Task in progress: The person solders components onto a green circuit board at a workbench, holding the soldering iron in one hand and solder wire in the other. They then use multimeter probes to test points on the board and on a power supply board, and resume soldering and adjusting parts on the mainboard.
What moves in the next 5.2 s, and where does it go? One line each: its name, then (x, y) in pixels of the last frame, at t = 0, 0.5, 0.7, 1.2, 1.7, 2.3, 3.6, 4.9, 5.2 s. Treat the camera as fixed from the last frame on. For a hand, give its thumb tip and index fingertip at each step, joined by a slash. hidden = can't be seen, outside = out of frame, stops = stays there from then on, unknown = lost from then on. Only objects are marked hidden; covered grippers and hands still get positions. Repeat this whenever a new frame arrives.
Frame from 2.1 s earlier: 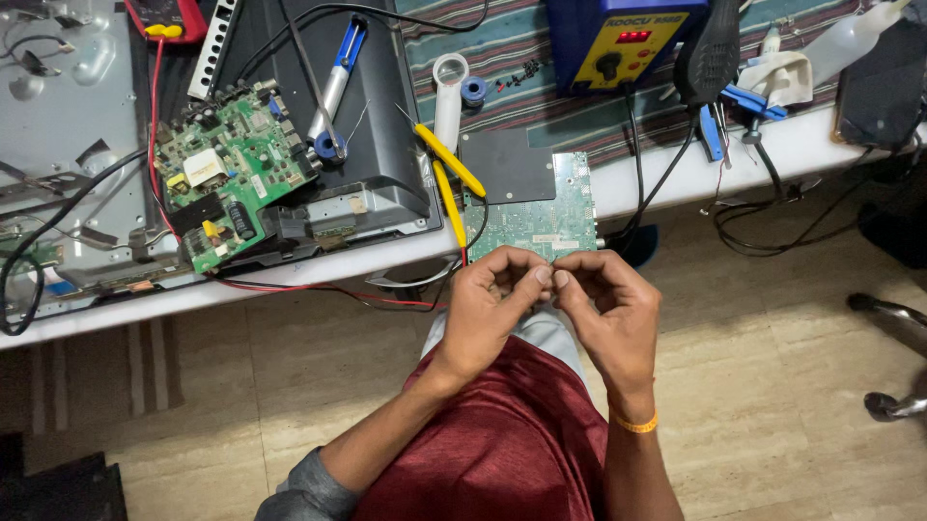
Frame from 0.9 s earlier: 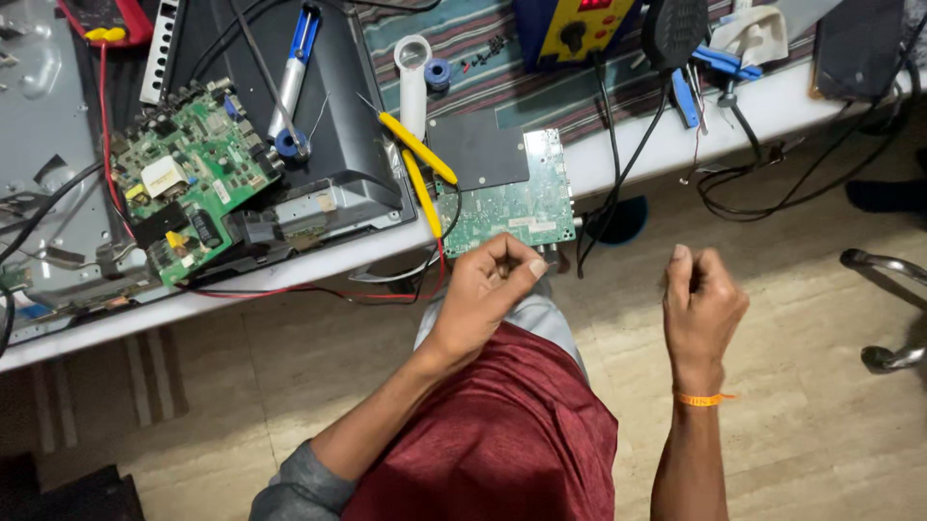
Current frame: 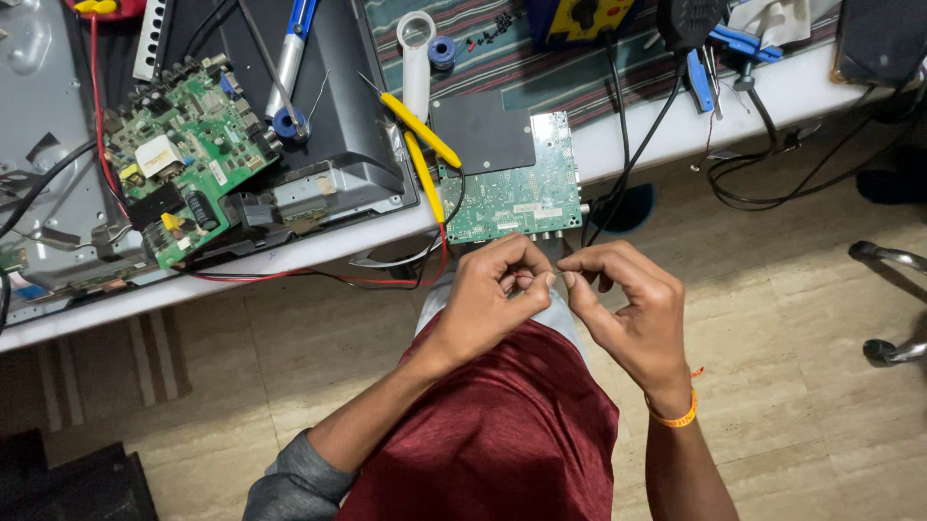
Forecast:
thin wires with small red module: (555, 276) (553, 319) (554, 332) (531, 264) (556, 281) (555, 304) (539, 255) (462, 288) (454, 293)
left hand: (547, 283)/(541, 281) (548, 328)/(527, 320) (559, 344)/(539, 336) (545, 275)/(539, 275) (551, 296)/(549, 293) (551, 310)/(536, 306) (525, 261)/(531, 258) (447, 266)/(446, 258) (443, 263)/(447, 253)
right hand: (568, 275)/(568, 260) (554, 321)/(564, 306) (570, 325)/(570, 311) (712, 229)/(738, 220) (582, 289)/(567, 267) (569, 306)/(574, 293) (621, 245)/(624, 228) (468, 254)/(469, 249) (460, 257)/(462, 247)

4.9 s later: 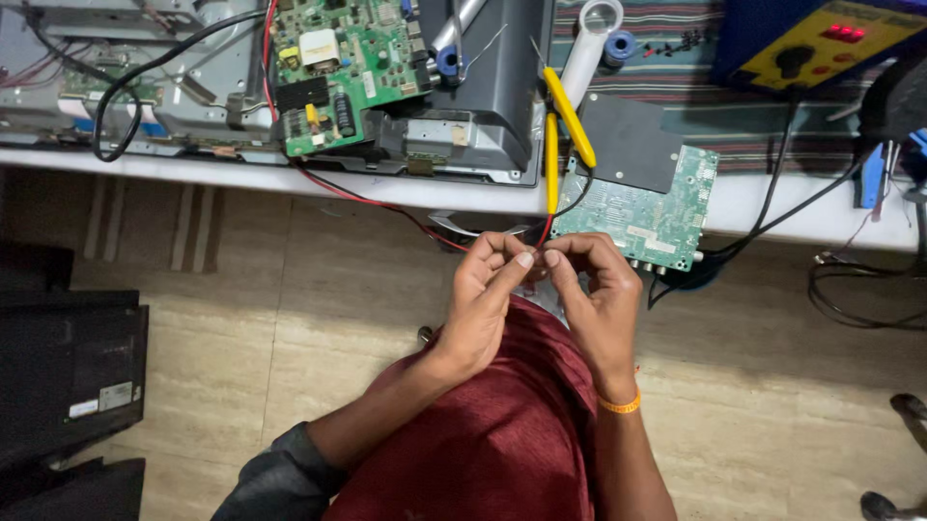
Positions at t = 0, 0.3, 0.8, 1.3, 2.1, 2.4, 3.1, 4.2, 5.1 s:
thin wires with small red module: (530, 284) (518, 285) (505, 262) (477, 238) (486, 237) (487, 238) (471, 184) (508, 109) (502, 119)
yellow probe with black lead: (571, 117) (571, 117) (561, 96) (518, 266) (507, 259) (507, 258) (486, 220) (523, 131) (514, 137)
yellow probe with red lead: (552, 164) (552, 164) (552, 164) (552, 164) (552, 164) (552, 164) (552, 164) (573, 160) (534, 243)
left hand: (524, 258)/(525, 250) (519, 252)/(525, 245) (486, 211)/(492, 210) (466, 193)/(466, 192) (448, 192)/(456, 190) (456, 187)/(460, 187) (463, 144)/(446, 141) (509, 36)/(489, 39) (502, 50)/(480, 52)
right hand: (550, 254)/(551, 250) (540, 254)/(546, 245) (559, 110)/(567, 73) (523, 274)/(527, 238) (514, 269)/(517, 233) (512, 269)/(509, 233) (553, 190)/(557, 164) (575, 188)/(593, 150) (525, 231)/(530, 215)

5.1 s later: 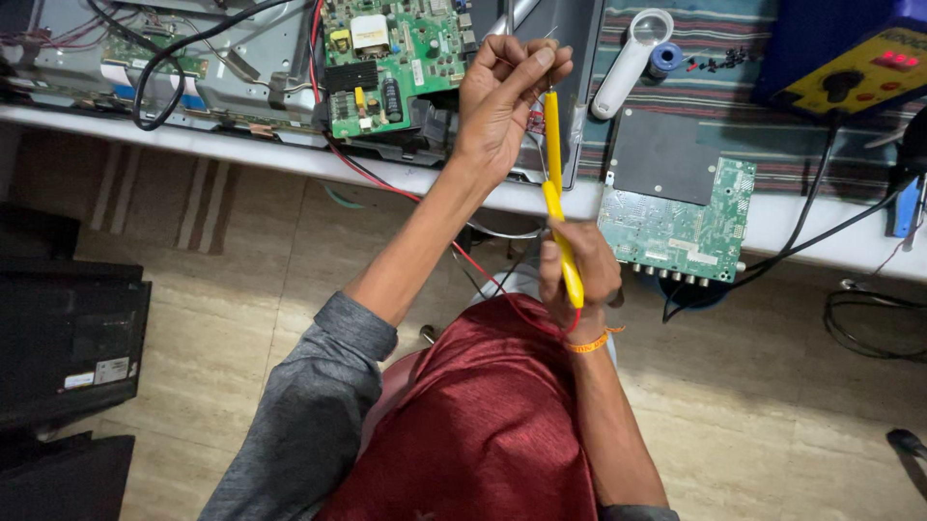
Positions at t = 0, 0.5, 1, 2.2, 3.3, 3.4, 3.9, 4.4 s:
thin wires with small red module: (536, 122) (537, 120) (537, 121) (537, 122) (536, 120) (538, 119) (549, 125) (547, 146)
yellow probe with black lead: (552, 139) (564, 138) (565, 140) (564, 139) (556, 102) (558, 98) (570, 98) (573, 132)
yellow probe with red lead: (563, 246) (569, 227) (553, 218) (544, 207) (583, 112) (584, 110) (596, 111) (610, 148)
left hand: (544, 53)/(521, 54) (537, 56)/(514, 59) (536, 56)/(514, 58) (534, 57)/(511, 62) (539, 55)/(516, 52) (538, 52)/(524, 47) (542, 52)/(550, 40) (551, 66)/(554, 55)
right hand: (550, 235)/(557, 219) (557, 222)/(567, 197) (540, 212)/(553, 194) (534, 202)/(546, 183) (559, 108)/(571, 100) (562, 106)/(573, 99) (572, 109)/(582, 101) (573, 145)/(596, 143)

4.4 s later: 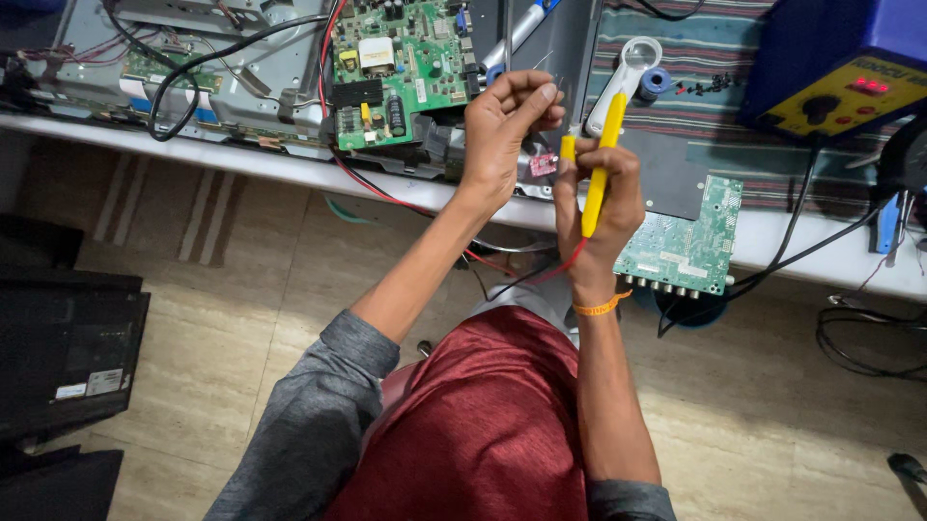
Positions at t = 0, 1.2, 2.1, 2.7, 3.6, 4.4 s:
thin wires with small red module: (543, 164) (524, 161) (538, 166) (539, 166) (536, 165) (544, 163)
yellow probe with black lead: (568, 151) (583, 151) (568, 175) (568, 177) (565, 167) (565, 159)
yellow probe with red lead: (603, 165) (615, 156) (570, 265) (576, 260) (594, 242) (592, 176)
left hand: (547, 89)/(550, 79) (559, 105)/(567, 105) (557, 96)/(551, 101) (559, 100)/(557, 103) (553, 105)/(551, 107) (565, 103)/(563, 104)
right hand: (568, 163)/(590, 160) (585, 159)/(603, 151) (558, 255)/(574, 234) (562, 247)/(572, 232) (577, 229)/(586, 212) (556, 177)/(579, 158)

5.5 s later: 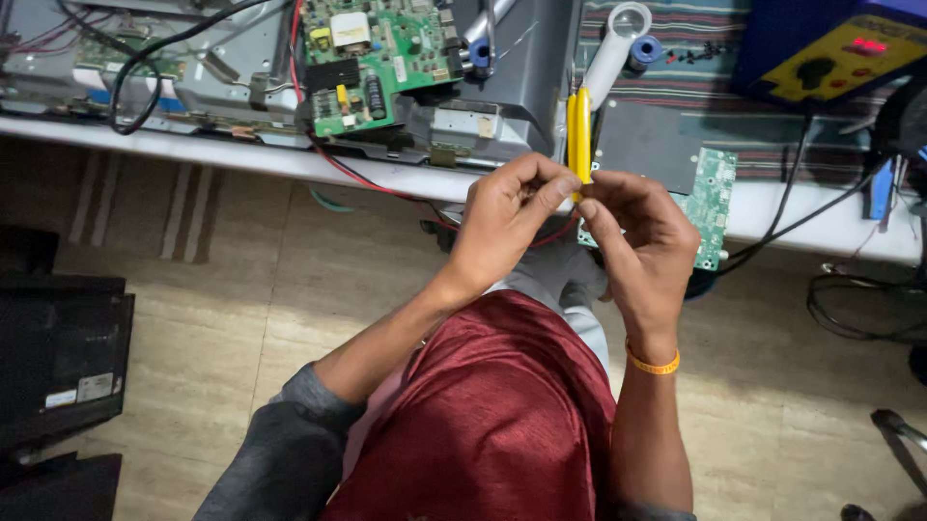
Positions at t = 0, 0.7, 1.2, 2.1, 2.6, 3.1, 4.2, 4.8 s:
thin wires with small red module: (578, 203) (588, 243) (599, 261) (598, 308) (574, 226) (563, 208) hidden hidden
blue solder wire spool: (643, 54) (643, 54) (643, 54) (643, 54) (643, 54) (684, 57) (675, 158) (675, 158)
left hand: (565, 185)/(570, 187) (586, 229)/(590, 204) (595, 266)/(596, 255) (592, 302)/(586, 286) (568, 228)/(568, 227) (556, 212)/(555, 211) (588, 183)/(588, 177) (565, 185)/(563, 181)
right hand: (588, 206)/(600, 177) (599, 245)/(600, 226) (600, 262)/(605, 262) (600, 304)/(614, 304) (603, 204)/(616, 190) (671, 74)/(684, 27) (759, 149)/(754, 141) outside

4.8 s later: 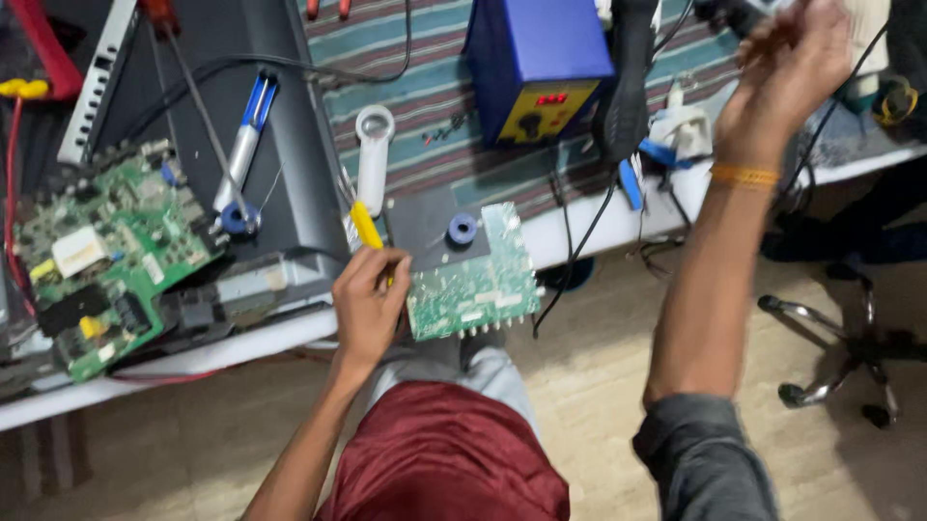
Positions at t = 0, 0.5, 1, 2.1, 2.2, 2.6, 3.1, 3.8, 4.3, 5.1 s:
grey soldering iron: hidden hidden hidden (486, 320) (487, 320) (484, 320) (483, 321) (487, 321) (482, 321) (522, 321)
left hand: (407, 263)/(403, 259) (396, 288)/(395, 281) (419, 258)/(416, 253) (424, 252)/(420, 245) (424, 252)/(421, 244) (423, 252)/(421, 244) (424, 253)/(421, 244) (424, 255)/(423, 246) (424, 254)/(425, 244) (428, 272)/(426, 262)

